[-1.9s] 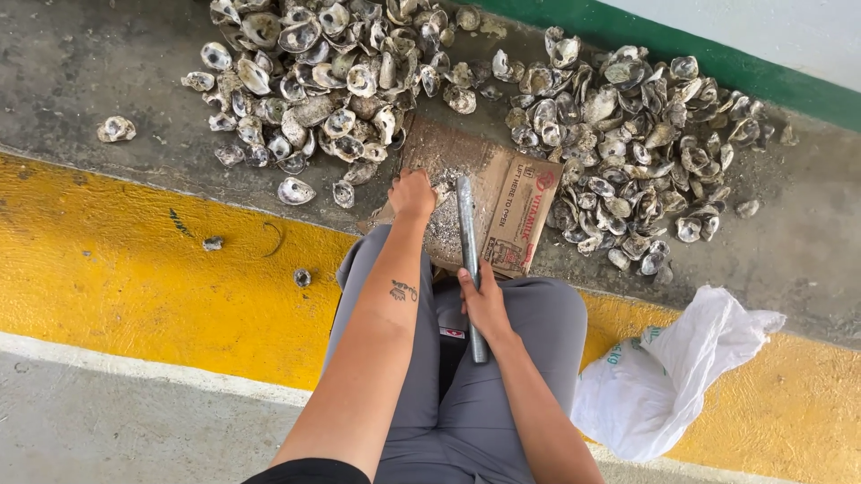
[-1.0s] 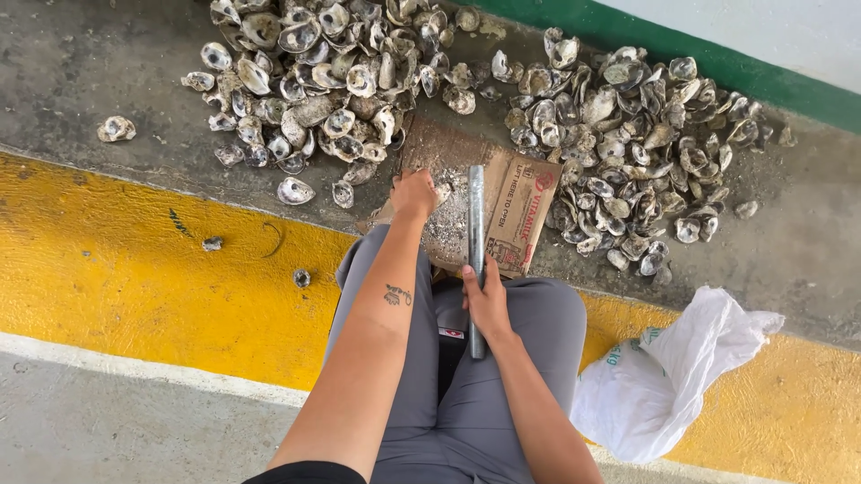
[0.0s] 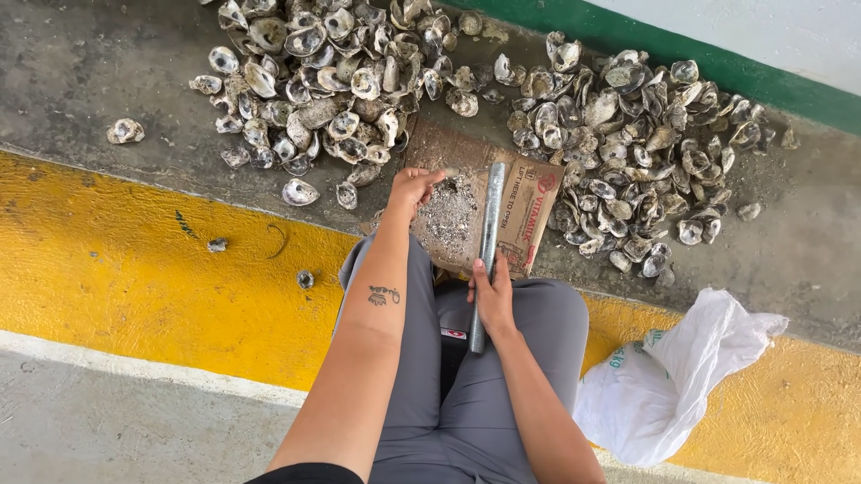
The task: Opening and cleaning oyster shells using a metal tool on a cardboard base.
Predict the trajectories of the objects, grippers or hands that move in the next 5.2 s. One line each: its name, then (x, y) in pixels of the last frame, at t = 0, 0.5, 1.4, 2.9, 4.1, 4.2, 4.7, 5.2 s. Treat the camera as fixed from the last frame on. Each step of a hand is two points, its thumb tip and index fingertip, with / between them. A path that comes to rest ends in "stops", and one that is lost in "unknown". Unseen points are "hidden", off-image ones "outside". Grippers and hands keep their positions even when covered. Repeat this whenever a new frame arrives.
gray metal pipe: (487, 257) (482, 260) (657, 230) (531, 203) (471, 282) stops
whitish oyster shell: (445, 180) (449, 189) (379, 131) (393, 168) stops
small gray oyster shell: hidden hidden hidden (493, 233) (438, 207) stops
left hand: (441, 175)/(432, 179) (452, 198)/(449, 176) (374, 143)/(361, 124) (491, 228)/(488, 202) (438, 206)/(430, 209) stops
right hand: (476, 260)/(482, 249) (472, 262)/(480, 251) (631, 231)/(648, 226) (507, 220)/(523, 202) (463, 267)/(471, 258) (462, 265)/(474, 254) (460, 269)/(472, 257) (459, 268)/(478, 253)

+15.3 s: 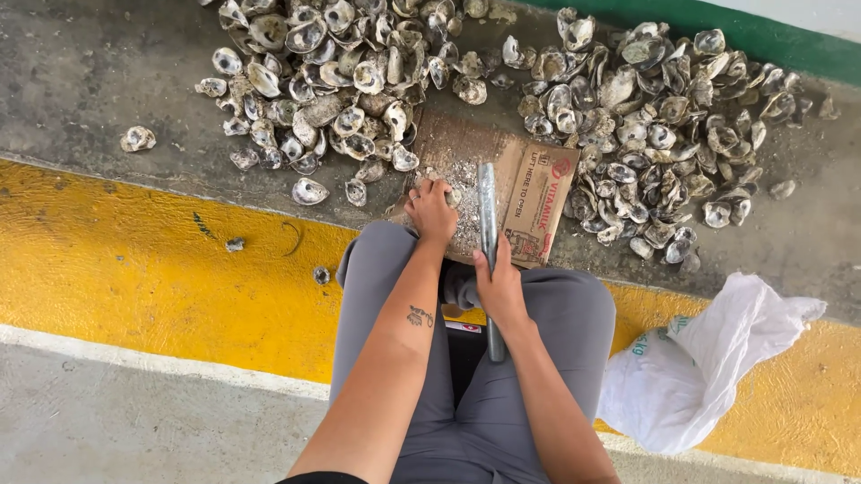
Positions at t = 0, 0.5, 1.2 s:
gray metal pipe: (491, 262) (506, 268) (668, 214)
left hand: (450, 213)/(448, 192) (451, 207)/(449, 194) (438, 174)/(429, 161)
right hand: (476, 256)/(494, 235) (497, 255)/(511, 239) (650, 211)/(676, 198)

